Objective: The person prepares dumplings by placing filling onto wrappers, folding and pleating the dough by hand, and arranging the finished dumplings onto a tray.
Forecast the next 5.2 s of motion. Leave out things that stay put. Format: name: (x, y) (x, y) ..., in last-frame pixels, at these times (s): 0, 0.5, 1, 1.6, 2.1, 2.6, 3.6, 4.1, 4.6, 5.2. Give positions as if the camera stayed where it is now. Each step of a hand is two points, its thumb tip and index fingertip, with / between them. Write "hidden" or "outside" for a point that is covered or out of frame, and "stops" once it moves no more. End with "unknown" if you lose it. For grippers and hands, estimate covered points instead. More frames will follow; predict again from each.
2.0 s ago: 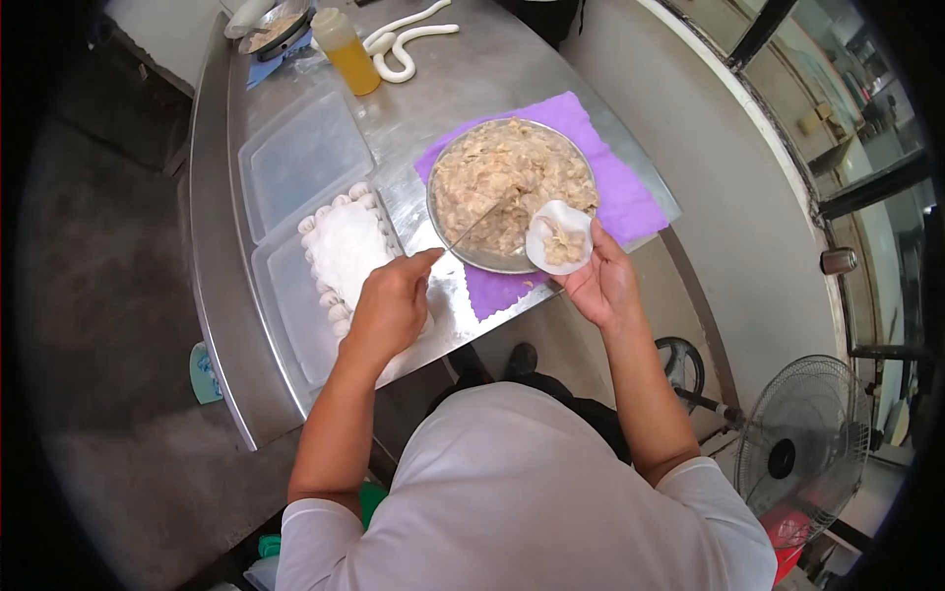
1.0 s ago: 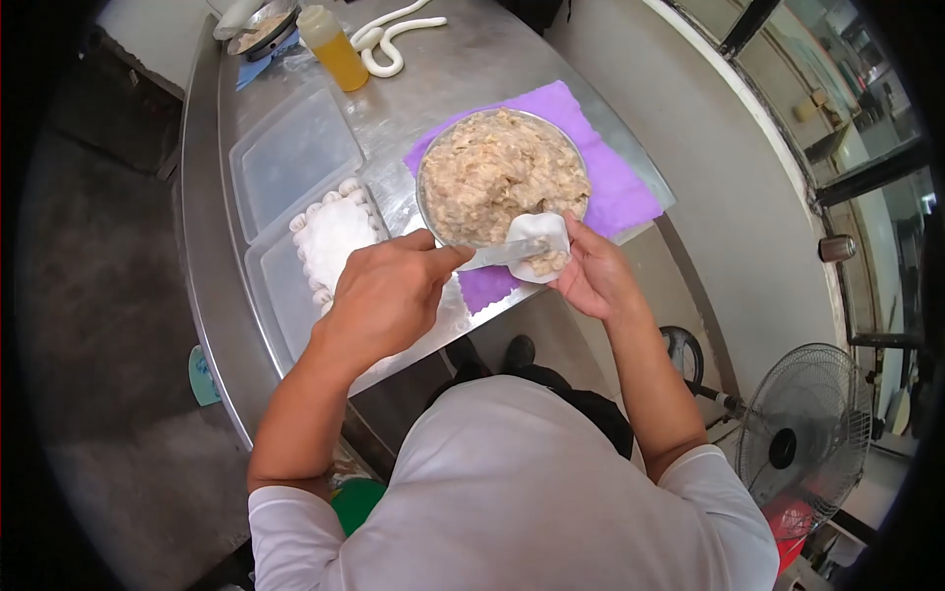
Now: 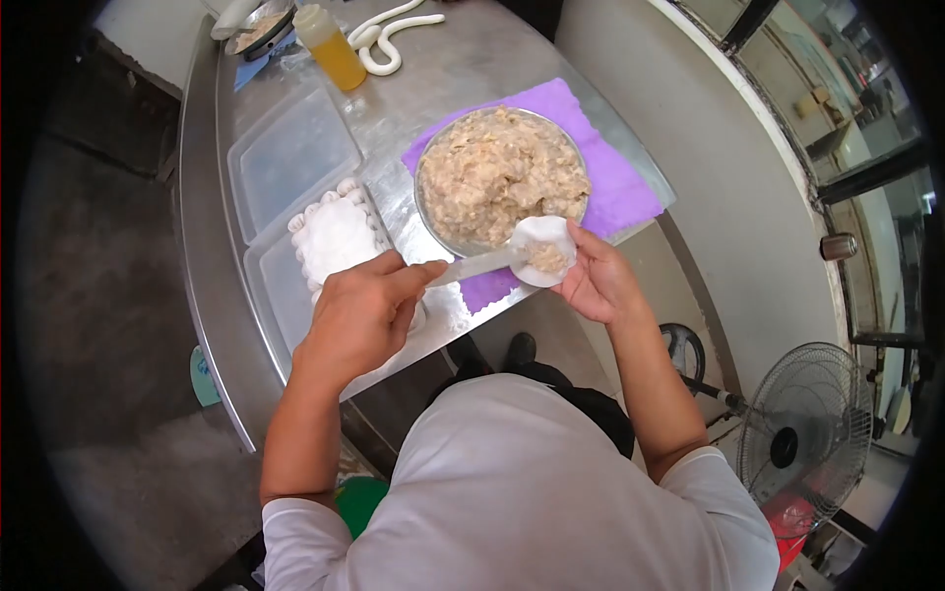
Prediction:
white dumpling wrapper with filling: (542, 251) (546, 240) (550, 228) (539, 260) (489, 281) (395, 404) (273, 503) (270, 502) (267, 491) (278, 467)
flat metal filling spatula: (475, 266) (459, 258) (503, 267) (483, 242) (465, 257) (446, 272) stops
left hand: (411, 296)/(440, 267) (408, 305)/(429, 273) (456, 305)/(473, 283) (468, 264)/(465, 242) (459, 300)/(463, 271) (446, 424)/(413, 372) (305, 527)/(272, 497) (298, 529)/(274, 499) (279, 511)/(261, 489) (296, 478)/(270, 456)

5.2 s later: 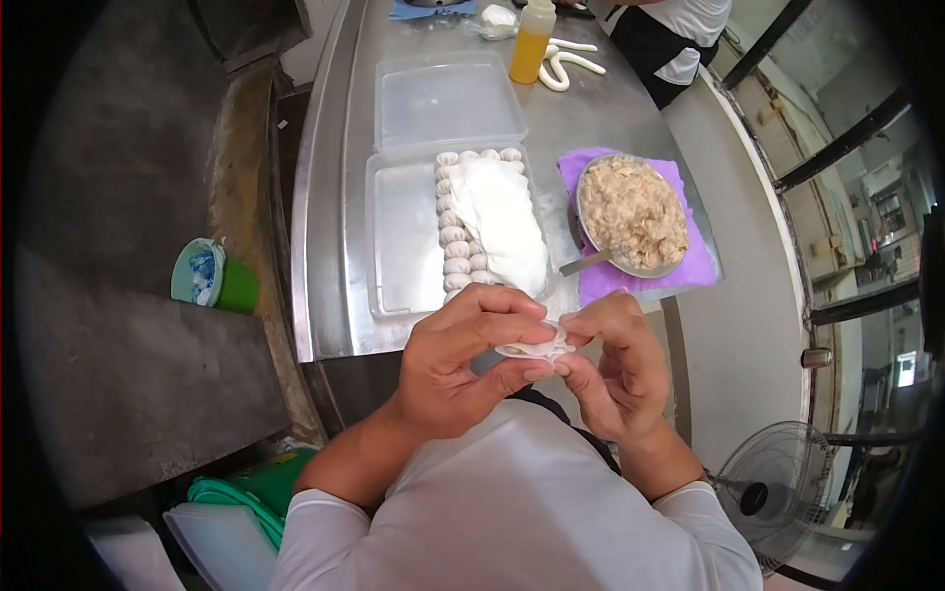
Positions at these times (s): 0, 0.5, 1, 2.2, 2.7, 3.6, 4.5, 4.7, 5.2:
white dumpling wrapper with filling: (537, 346) (547, 330) (541, 336) (567, 244) (520, 224) (489, 216) (442, 209) (414, 177) (430, 161)
left hand: (543, 368)/(541, 326) (551, 344)/(546, 311) (530, 335)/(525, 309) (559, 234)/(565, 215) (530, 230)/(526, 207) (507, 222)/(499, 199) (422, 201)/(447, 200) (418, 179)/(410, 167) (423, 169)/(428, 153)
right hand: (558, 350)/(563, 335) (567, 330)/(573, 315) (551, 341)/(555, 327) (588, 257)/(578, 229) (535, 211)/(535, 236) (509, 193)/(511, 214) (535, 189)/(522, 208) (542, 210)/(534, 221) (549, 223)/(545, 231)

